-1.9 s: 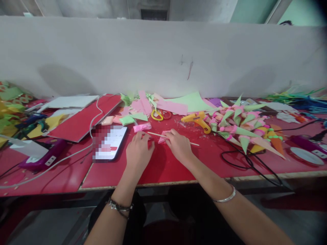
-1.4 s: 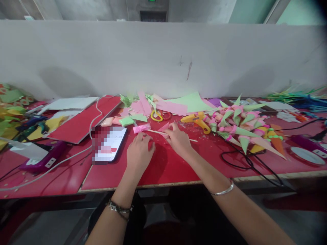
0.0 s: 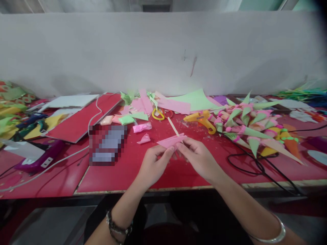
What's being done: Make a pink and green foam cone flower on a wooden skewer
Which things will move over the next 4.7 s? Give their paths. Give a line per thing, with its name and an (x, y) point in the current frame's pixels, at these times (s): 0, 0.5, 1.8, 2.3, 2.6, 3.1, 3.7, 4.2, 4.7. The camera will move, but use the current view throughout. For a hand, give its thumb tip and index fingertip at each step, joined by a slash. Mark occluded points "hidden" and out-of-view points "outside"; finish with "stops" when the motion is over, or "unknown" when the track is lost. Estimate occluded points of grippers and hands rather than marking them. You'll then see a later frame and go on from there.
wooden skewer: (181, 140) (183, 139) (176, 152) (172, 152) (172, 154) (173, 158) (178, 158) (180, 156) (183, 154)
pink foam triangles: (171, 142) (172, 141) (170, 149) (164, 143) (165, 144) (170, 147) (175, 148) (176, 145) (174, 148)
left hand: (172, 147)/(173, 160) (145, 137)/(135, 128) (169, 151)/(171, 164) (168, 146)/(165, 163) (165, 146)/(164, 163) (170, 150)/(165, 166) (168, 148)/(163, 163) (168, 145)/(166, 162) (166, 143)/(166, 163)
right hand: (176, 142)/(178, 152) (179, 143)/(181, 153) (174, 148)/(175, 161) (171, 152)/(170, 160) (170, 154)/(172, 163) (168, 153)/(166, 151) (173, 152)/(175, 154) (172, 151)/(166, 153) (170, 153)/(166, 152)

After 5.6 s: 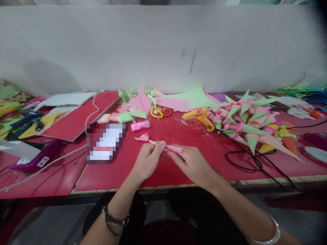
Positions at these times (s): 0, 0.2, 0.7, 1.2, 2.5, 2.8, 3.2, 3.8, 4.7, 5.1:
wooden skewer: (180, 154) (181, 156) (180, 156) (183, 157) (184, 156) (184, 166) (180, 160) (179, 155) (185, 147) (182, 148)
pink foam triangles: (173, 148) (171, 149) (169, 151) (174, 150) (168, 149) (171, 155) (166, 149) (165, 146) (151, 136) (165, 146)
left hand: (165, 141)/(158, 157) (163, 140)/(157, 156) (161, 139)/(159, 152) (163, 144)/(162, 151) (163, 140)/(162, 153) (168, 146)/(171, 154) (163, 141)/(163, 153) (162, 139)/(163, 150) (141, 133)/(142, 130) (157, 142)/(159, 137)
right hand: (168, 152)/(161, 153) (170, 152)/(163, 145) (170, 152)/(163, 153) (169, 154)/(164, 159) (171, 152)/(168, 151) (172, 156)/(173, 174) (166, 154)/(165, 162) (167, 151)/(169, 157) (181, 143)/(177, 135) (167, 152)/(163, 141)

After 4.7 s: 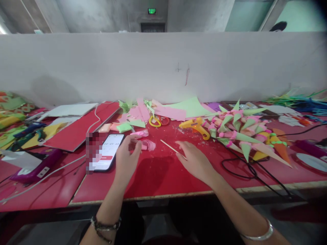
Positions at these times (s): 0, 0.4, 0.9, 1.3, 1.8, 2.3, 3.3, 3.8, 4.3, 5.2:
pink foam triangles: (150, 145) (162, 155) (161, 159) (166, 155) (167, 158) (165, 150) (167, 155) (166, 154) (167, 154) (165, 154)
small curled pink foam piece: (143, 146) (143, 146) (143, 146) (143, 146) (144, 146) (160, 147) (163, 154) (162, 154) (164, 152) (162, 152)
left hand: (140, 143)/(141, 139) (155, 151)/(157, 146) (153, 152)/(156, 146) (139, 142)/(140, 138) (139, 151)/(140, 146) (151, 150)/(153, 150) (157, 155)/(160, 154) (157, 154)/(160, 154) (161, 155)/(164, 154) (162, 154)/(161, 162)
right hand: (178, 152)/(175, 143) (164, 161)/(161, 150) (168, 160)/(162, 156) (174, 153)/(173, 157) (174, 156)/(175, 160) (173, 150)/(171, 143) (173, 155)/(168, 151) (174, 155)/(168, 152) (174, 151)/(176, 159) (172, 151)/(172, 158)

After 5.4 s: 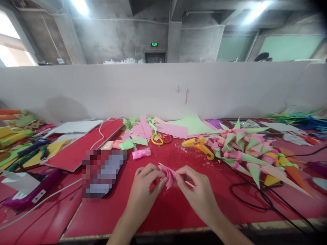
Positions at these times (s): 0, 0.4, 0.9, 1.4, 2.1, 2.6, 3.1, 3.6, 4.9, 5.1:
small curled pink foam piece: (166, 176) (167, 176) (167, 175) (169, 176) (170, 176) (172, 176) (174, 174) (185, 163) (188, 162) (188, 162)
left hand: (164, 178)/(166, 182) (158, 178)/(163, 179) (158, 179)/(163, 180) (158, 181)/(163, 182) (161, 181)/(165, 182) (163, 181)/(167, 183) (163, 181)/(165, 184) (158, 173)/(156, 176) (172, 184)/(168, 190) (169, 182)/(171, 182)
right hand: (177, 175)/(177, 181) (175, 180)/(173, 169) (171, 182)/(168, 169) (179, 178)/(171, 169) (178, 181)/(176, 178) (180, 180)/(179, 181) (182, 175)/(181, 178) (194, 167)/(197, 174) (179, 182)/(173, 181) (176, 180)/(171, 175)

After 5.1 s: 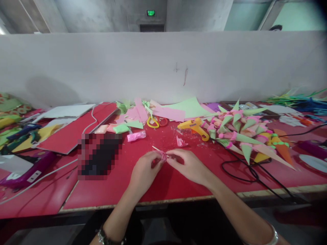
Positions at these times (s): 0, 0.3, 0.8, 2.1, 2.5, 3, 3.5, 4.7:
pink foam triangles: (162, 156) (163, 153) (162, 152) (170, 151) (170, 151) (172, 152) (167, 152) (169, 156)
left hand: (162, 161)/(164, 162) (161, 161)/(164, 162) (154, 160)/(159, 160) (164, 162)/(164, 160) (164, 162)/(164, 160) (166, 164)/(166, 162) (159, 160)/(161, 161) (161, 163)/(162, 162)
right hand: (169, 159)/(164, 155) (170, 157)/(166, 151) (175, 151)/(175, 157) (168, 158)/(166, 154) (168, 158)/(166, 154) (167, 156)/(165, 151) (171, 152)/(166, 149) (172, 150)/(166, 156)

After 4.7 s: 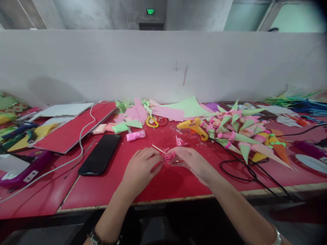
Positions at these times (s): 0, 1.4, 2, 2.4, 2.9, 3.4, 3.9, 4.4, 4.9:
pink foam triangles: (169, 155) (161, 148) (155, 144) stops
yellow hot glue gun: (194, 127) (193, 126) (192, 125) (195, 126) (185, 135) (185, 135) (185, 134) (185, 132) (183, 132)
left hand: (160, 162)/(161, 162) (155, 157)/(155, 157) (148, 154)/(149, 155) (141, 154)/(145, 153) (143, 152)/(145, 151) stops
right hand: (172, 150)/(166, 155) (199, 136)/(202, 127) (200, 135)/(200, 127) (195, 137)/(200, 132) (188, 149)/(193, 133) (191, 147)/(193, 133) (191, 144)/(194, 132) (192, 143)/(195, 132) (192, 142)/(195, 131)

